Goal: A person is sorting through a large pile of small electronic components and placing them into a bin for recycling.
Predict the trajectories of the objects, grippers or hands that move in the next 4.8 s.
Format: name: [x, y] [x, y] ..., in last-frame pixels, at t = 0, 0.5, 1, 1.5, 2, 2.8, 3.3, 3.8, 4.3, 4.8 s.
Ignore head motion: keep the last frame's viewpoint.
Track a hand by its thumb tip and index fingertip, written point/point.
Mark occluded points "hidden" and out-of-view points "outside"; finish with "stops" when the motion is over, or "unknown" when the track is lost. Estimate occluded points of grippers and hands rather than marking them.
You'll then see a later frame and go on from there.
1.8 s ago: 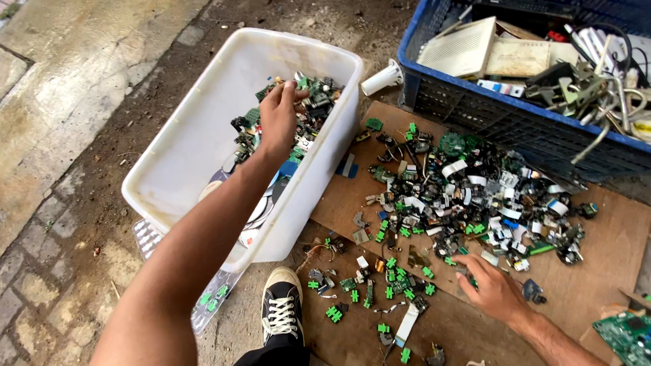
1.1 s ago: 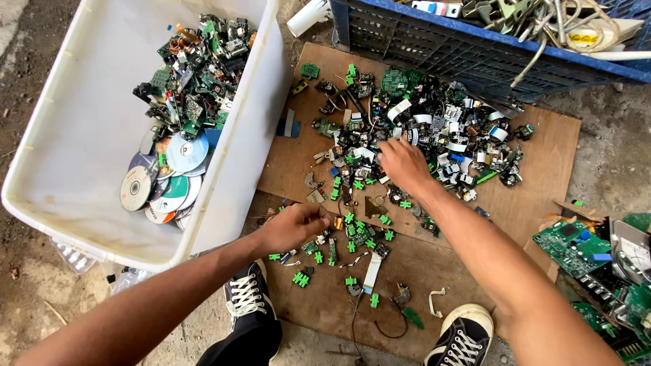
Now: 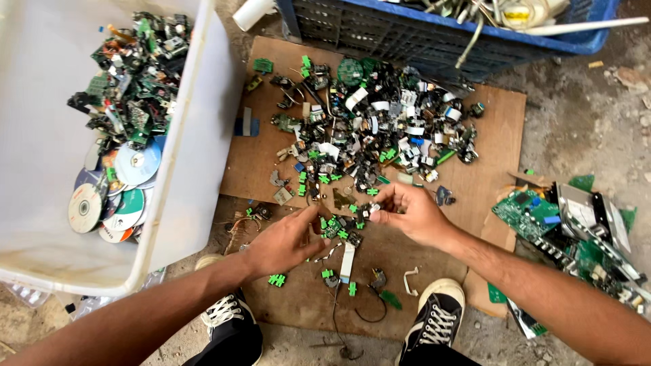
small black optical pickup with white tab: [369, 211] [357, 239] [316, 209] [105, 55] hidden hidden hidden hidden hidden hidden
small black component with white ribbon: hidden hidden hidden hidden hidden hidden [368, 183] [348, 265] [303, 199] hidden
left hand: [327, 245]/[325, 223] [364, 252]/[358, 238] [323, 225]/[322, 219] [120, 44]/[135, 48] [224, 129]/[229, 126] [306, 248]/[306, 246] [307, 246]/[308, 243] [347, 270]/[338, 275] [310, 206]/[303, 221] [117, 33]/[140, 37]
right hand: [369, 217]/[375, 198] [364, 234]/[364, 262] [368, 220]/[360, 236] [372, 226]/[363, 230] [370, 226]/[365, 231] [368, 159]/[366, 146] [362, 195]/[365, 174] [352, 281]/[343, 252] [361, 243]/[357, 220] [372, 225]/[368, 207]

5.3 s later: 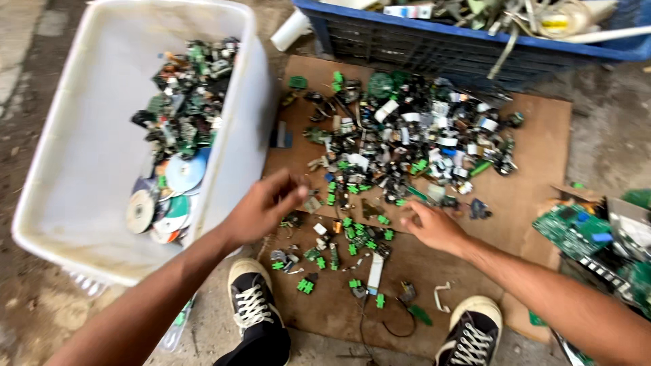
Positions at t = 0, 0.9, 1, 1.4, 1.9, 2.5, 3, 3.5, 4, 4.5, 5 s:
black and silver laser pickup assembly: hidden [395, 183] [393, 195] [381, 269] [372, 264] [243, 94] [204, 38] [204, 38] [204, 38] [204, 38] hidden
curved white ribbon cable: hidden hidden hidden hidden hidden hidden hidden hidden hidden [409, 190] [376, 261]
left hand: [306, 193]/[306, 193] [338, 243]/[340, 243] [340, 244]/[342, 239] [374, 258]/[374, 263] [368, 269]/[368, 264] [220, 85]/[236, 101] [254, 117]/[264, 128] [344, 254]/[343, 253] [343, 269]/[342, 269] [344, 267]/[341, 269] [370, 260]/[369, 264]
right hand: [402, 226]/[400, 214] [391, 186]/[401, 177] [389, 201]/[399, 189] [394, 281]/[397, 260] [388, 266]/[386, 249] [389, 257]/[386, 235] [397, 245]/[393, 230] [436, 197]/[436, 188] [427, 180]/[425, 170] [409, 191]/[412, 190] [399, 244]/[390, 250]

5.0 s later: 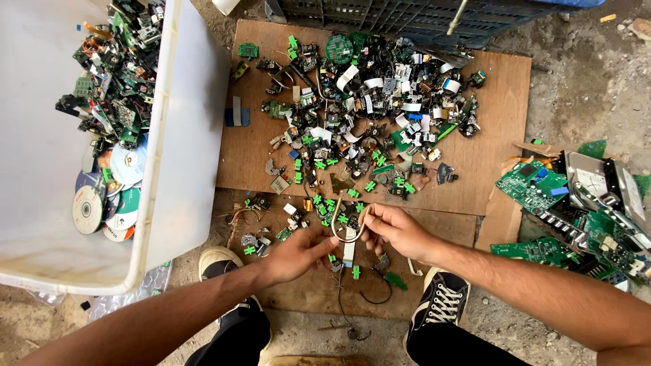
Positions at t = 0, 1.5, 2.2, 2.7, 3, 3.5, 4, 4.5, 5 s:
small dark circuit module: hidden hidden hidden hidden [308, 166] [311, 195] [314, 219] [156, 77] hidden
left hand: [338, 239]/[339, 241] [320, 225]/[318, 233] [305, 247]/[304, 246] [306, 247]/[306, 246] [309, 245]/[309, 244] [309, 215]/[305, 212] [321, 226]/[319, 231] [152, 74]/[172, 89] [181, 115]/[195, 118]
right hand: [367, 219]/[360, 226] [378, 146]/[371, 143] [314, 178]/[310, 161] [317, 168]/[307, 152] [312, 169]/[309, 154] [326, 192]/[322, 197] [367, 203]/[356, 206] [374, 201]/[366, 202] [375, 203]/[367, 203]

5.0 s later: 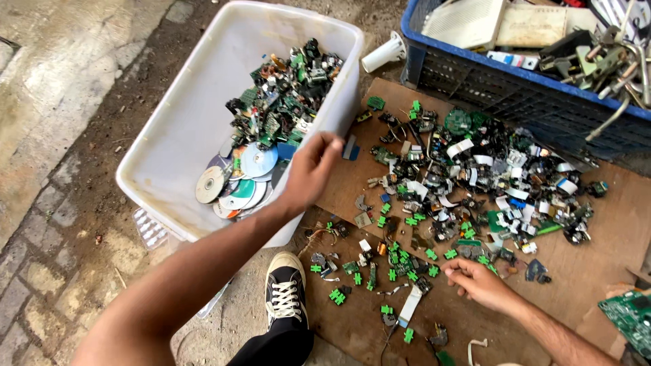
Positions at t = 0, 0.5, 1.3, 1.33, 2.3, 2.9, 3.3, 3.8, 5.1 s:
small metal component with amber flex cable: hidden hidden [458, 247] [450, 249] [414, 267] hidden hidden hidden hidden
black and green optical pickup module: hidden hidden hidden hidden [437, 233] [437, 233] [431, 238] [426, 283] [297, 64]
left hand: [338, 144]/[343, 149] [376, 252]/[372, 256] [377, 271]/[376, 271] [378, 272]/[378, 269] [405, 270]/[404, 270] [296, 83]/[305, 90] [364, 151]/[367, 141] [410, 279]/[401, 286] [295, 74]/[308, 82]
right hand: [452, 275]/[443, 271] [470, 245]/[474, 230] [460, 251]/[460, 249] [458, 254]/[457, 253] [438, 271]/[434, 270] [435, 245]/[435, 226] [426, 258]/[434, 233] [428, 304]/[422, 266] [438, 280]/[431, 246]

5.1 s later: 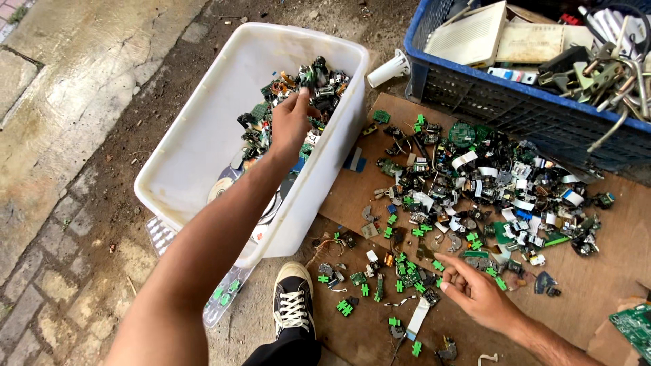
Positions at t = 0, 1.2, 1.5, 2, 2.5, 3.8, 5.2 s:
tiny dark circuit piece: hidden hidden hidden [404, 278] [393, 259] hidden hidden
left hand: [305, 89]/[317, 97] [373, 251]/[374, 252] [374, 256]/[375, 257] [396, 277]/[393, 277] [389, 262]/[389, 270] [349, 179]/[354, 174] [387, 266]/[381, 263]
right hand: [445, 289]/[438, 255] [415, 287]/[406, 266] [415, 283]/[413, 273] [410, 284]/[410, 281] [416, 262]/[412, 269] [416, 275]/[417, 269] [405, 292]/[415, 280]

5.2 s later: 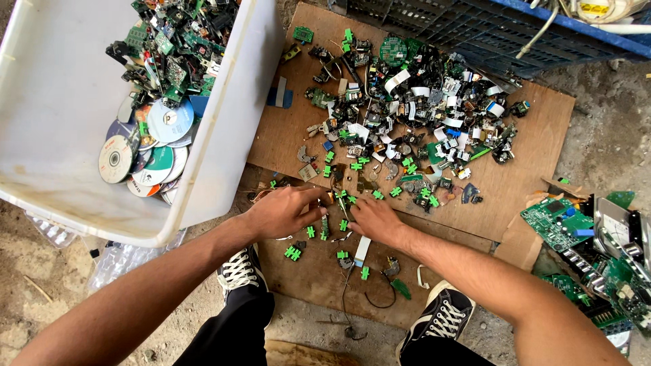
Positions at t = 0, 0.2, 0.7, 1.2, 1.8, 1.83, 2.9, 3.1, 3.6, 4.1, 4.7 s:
thin gray metal strip: [342, 205] [342, 205] [339, 208] [325, 254] [407, 189] [420, 172] hidden hidden hidden hidden hidden
small black and green component with white ribbon: hidden hidden hidden hidden hidden hidden hidden [422, 200] [422, 200] [400, 211] [354, 247]
left hand: [326, 213]/[320, 210] [324, 213]/[319, 209] [323, 215]/[318, 212] [325, 219]/[322, 217] [342, 203]/[342, 205] [340, 200]/[342, 200] [330, 220]/[324, 228] [333, 229]/[334, 228] [331, 229]/[331, 228] [334, 230]/[336, 231] [343, 253]/[346, 255]
right hand: [350, 228]/[358, 215] [345, 234]/[356, 230] [340, 227]/[355, 231] [339, 265]/[352, 271] [407, 192]/[396, 197] [418, 181]/[406, 185] [431, 220]/[425, 213] [427, 243]/[422, 238] [422, 212]/[426, 196] [400, 219]/[394, 208] [352, 261]/[344, 226]

